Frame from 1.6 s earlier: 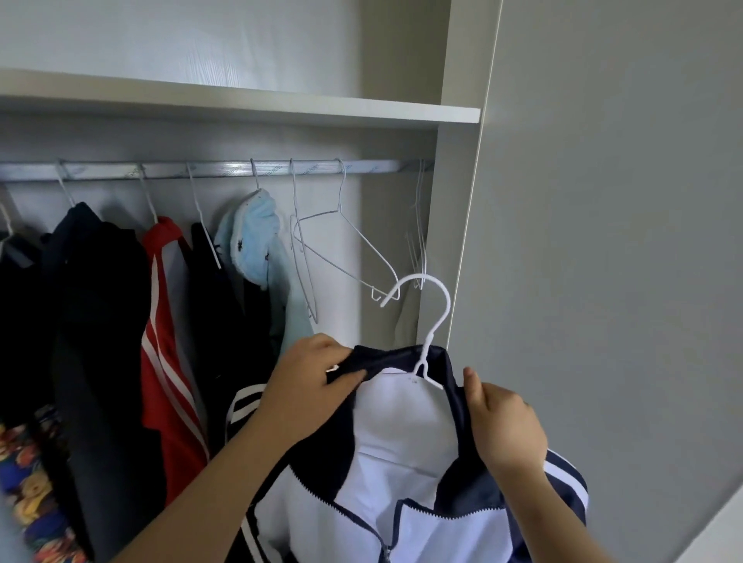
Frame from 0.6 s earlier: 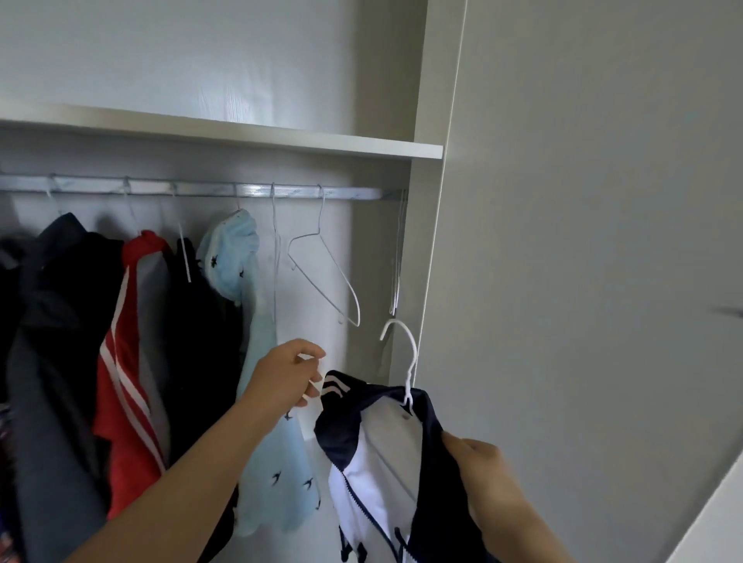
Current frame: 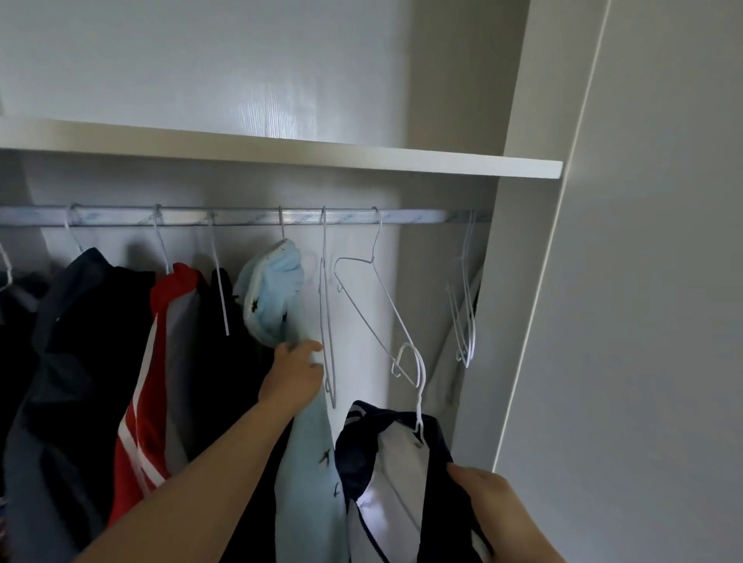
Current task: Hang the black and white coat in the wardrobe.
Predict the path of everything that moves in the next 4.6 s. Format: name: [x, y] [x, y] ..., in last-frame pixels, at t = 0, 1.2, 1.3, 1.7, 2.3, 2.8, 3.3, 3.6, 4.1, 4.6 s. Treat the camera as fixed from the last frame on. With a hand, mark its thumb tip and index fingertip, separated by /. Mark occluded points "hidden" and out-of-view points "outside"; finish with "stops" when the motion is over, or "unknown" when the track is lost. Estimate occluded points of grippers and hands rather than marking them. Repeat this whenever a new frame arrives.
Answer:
black and white coat: [401, 488] [323, 486] [312, 456] [307, 378] [307, 328] [322, 300] [302, 307] [297, 314] [285, 313] [272, 326]
white hanger: [419, 418] [315, 386] [301, 360] [302, 294] [312, 249] [320, 222] [295, 232] [295, 235] [290, 234] [277, 236]
light blue fleece garment: [300, 395] [258, 406] [254, 390] [248, 338] [242, 300] [265, 286] [260, 283] [263, 287] [251, 290] [236, 306]
left hand: [313, 358]/[321, 343] [251, 361]/[261, 362] [257, 357]/[269, 342] [263, 322]/[273, 309] [268, 298]/[274, 283] [288, 294]/[286, 282] [278, 295]/[280, 281] [278, 299]/[281, 283] [267, 299]/[269, 280] [249, 304]/[252, 287]
right hand: [439, 469]/[433, 488] [330, 442]/[325, 449] [320, 410]/[317, 421] [331, 347]/[331, 363] [338, 291]/[340, 306] [343, 267]/[345, 282] [312, 279]/[310, 290] [311, 299]/[305, 300] [304, 303]/[296, 300] [296, 326]/[287, 321]

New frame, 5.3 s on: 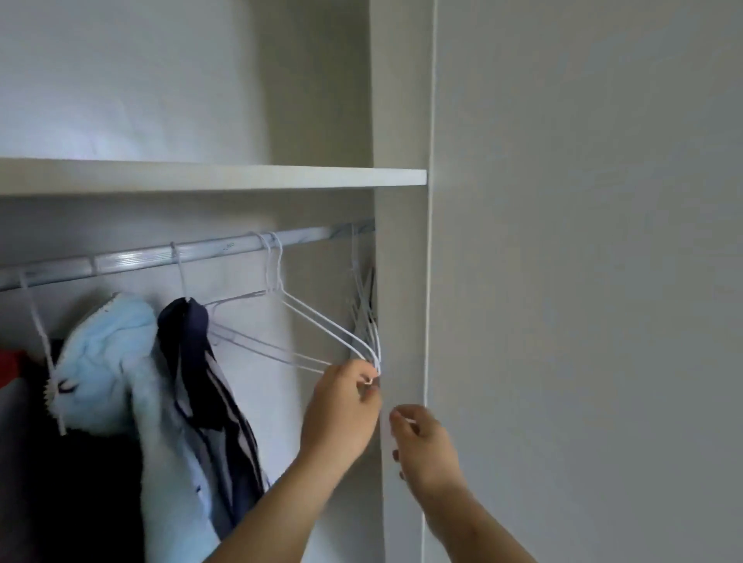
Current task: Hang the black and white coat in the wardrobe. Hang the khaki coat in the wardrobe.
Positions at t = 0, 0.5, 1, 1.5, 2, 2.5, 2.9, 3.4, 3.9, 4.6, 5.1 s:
left hand: [366, 381]/[378, 370] outside unknown
right hand: [391, 410]/[382, 411] outside unknown

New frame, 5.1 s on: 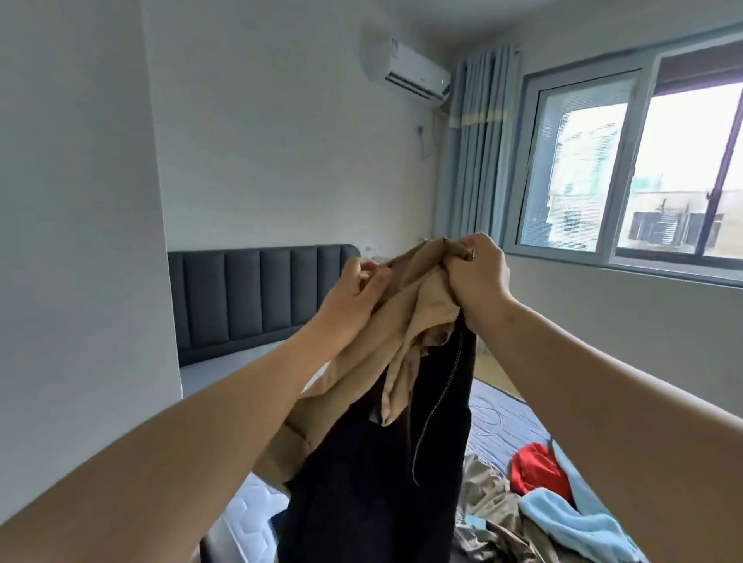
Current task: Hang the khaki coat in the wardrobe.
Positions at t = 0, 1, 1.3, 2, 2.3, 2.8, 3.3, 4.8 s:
khaki coat: [383, 406] [360, 424] [352, 435] [350, 464] [334, 448] [294, 464] [295, 476] hidden
left hand: [388, 263]/[384, 265] [367, 290]/[364, 283] [364, 312]/[360, 301] [343, 345]/[337, 337] [274, 354]/[283, 361] [213, 345]/[199, 346] [203, 364]/[219, 380] unknown
right hand: [455, 257]/[448, 244] [404, 340]/[417, 298] [381, 347]/[379, 353] [376, 331]/[371, 340] [358, 300]/[361, 309] [333, 319]/[329, 305] [304, 324]/[294, 325] unknown

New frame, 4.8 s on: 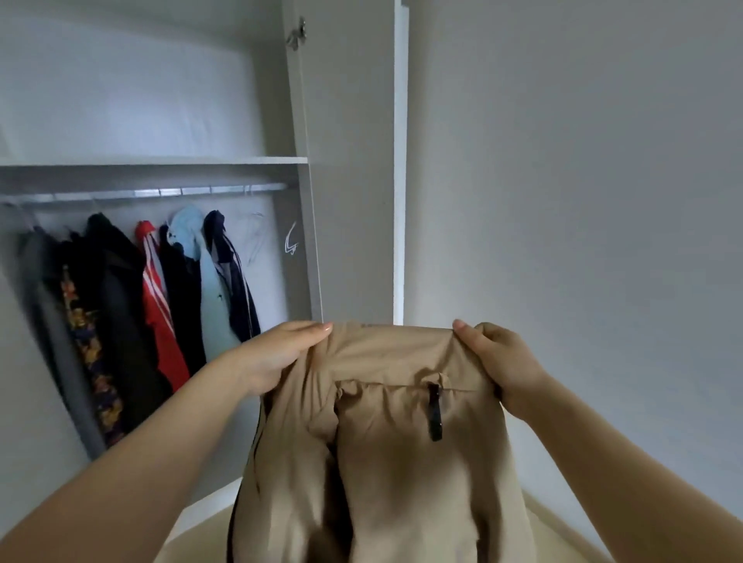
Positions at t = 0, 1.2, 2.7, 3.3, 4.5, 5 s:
khaki coat: [383, 447] [254, 305] [199, 263] [207, 261] [209, 284] [217, 307]
white hanger: hidden [245, 235] [245, 235] [250, 238] [241, 250] [261, 279]
left hand: [332, 323]/[348, 334] [234, 256]/[224, 245] [176, 217]/[183, 222] [184, 219]/[189, 222] [189, 236]/[198, 239] [206, 261]/[212, 266]
right hand: [451, 321]/[468, 351] [250, 250]/[249, 258] [224, 234]/[225, 230] [244, 237]/[249, 231] [232, 260]/[247, 260] [263, 255]/[269, 261]

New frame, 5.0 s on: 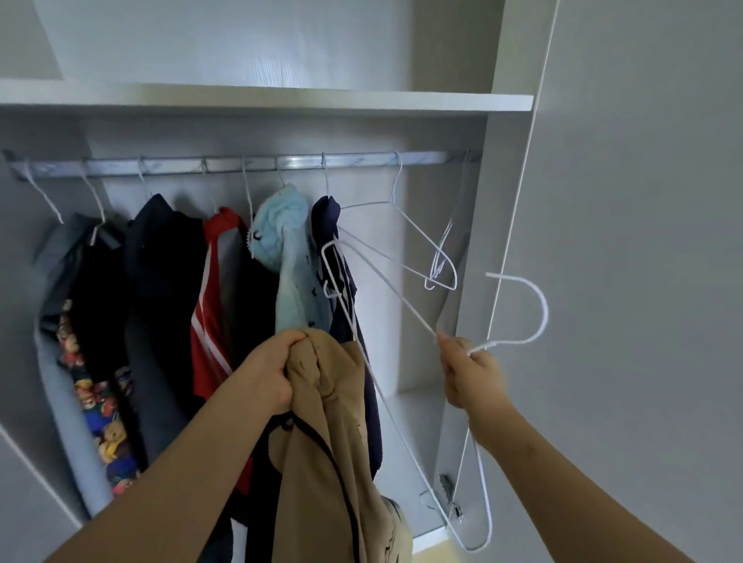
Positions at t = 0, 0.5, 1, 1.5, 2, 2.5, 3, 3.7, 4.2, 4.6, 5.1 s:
khaki coat: [325, 453] [289, 477] [339, 457] [329, 415] [322, 423] [256, 406] [220, 394] [252, 401] [315, 399] [327, 395] [337, 407]
white hanger: [418, 377] [431, 431] [392, 388] [392, 390] [391, 370] [313, 259] [277, 255] [247, 329] [327, 328] [323, 312] [345, 335]
left hand: [314, 333]/[325, 338] [256, 329]/[267, 336] [378, 326]/[385, 342] [308, 384]/[302, 320] [320, 304]/[321, 280] [232, 204]/[210, 201] [183, 204]/[151, 187] [108, 276]/[85, 260] [250, 294]/[238, 301] [259, 295]/[248, 300] [303, 312]/[292, 292]
right hand: [437, 336]/[456, 365] [448, 376]/[485, 403] [378, 369]/[375, 349] [371, 324]/[396, 337] [387, 267]/[376, 267] [419, 336]/[439, 352] [322, 392]/[313, 334] [375, 318]/[385, 321] [349, 274]/[348, 255] [334, 268]/[353, 272] [335, 302]/[365, 323]

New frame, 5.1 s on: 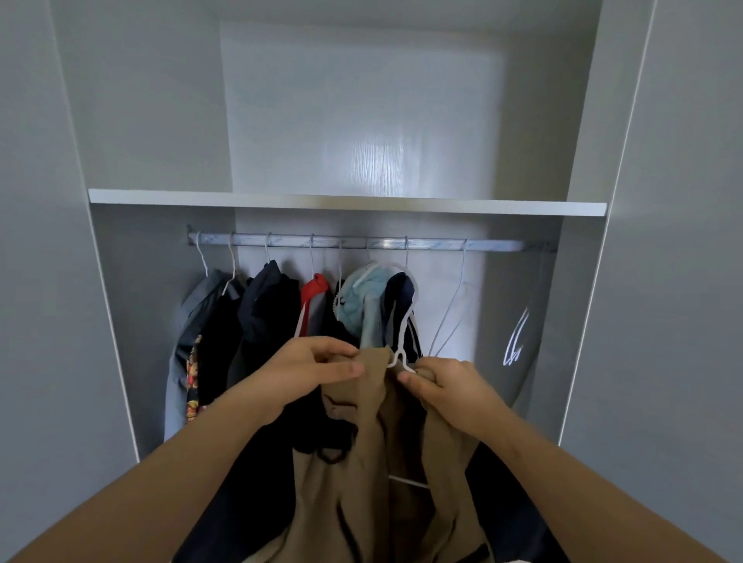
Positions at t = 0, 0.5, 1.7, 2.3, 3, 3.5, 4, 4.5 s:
black and white coat: [402, 313] [402, 313] [402, 313] [402, 313] [402, 313] [402, 319] [386, 325] [382, 314]
khaki coat: [383, 464] [405, 467] [496, 500] outside [516, 506] [438, 420] [433, 393] [432, 346]
white hanger: [402, 400] [417, 398] [501, 419] [574, 498] [507, 408] [442, 358] [449, 328] [439, 261]
left hand: [366, 372]/[361, 354] [354, 442]/[368, 433] [480, 392]/[452, 383] [494, 445]/[501, 449] [410, 393]/[436, 384] [399, 349]/[416, 341] [390, 331]/[393, 334] [395, 312]/[403, 314]
right hand: [395, 369]/[419, 393] [421, 360]/[446, 370] [515, 363]/[534, 407] [605, 471]/[603, 499] [521, 418]/[510, 430] [451, 367]/[443, 378] [454, 337]/[451, 343] [444, 270]/[435, 277]

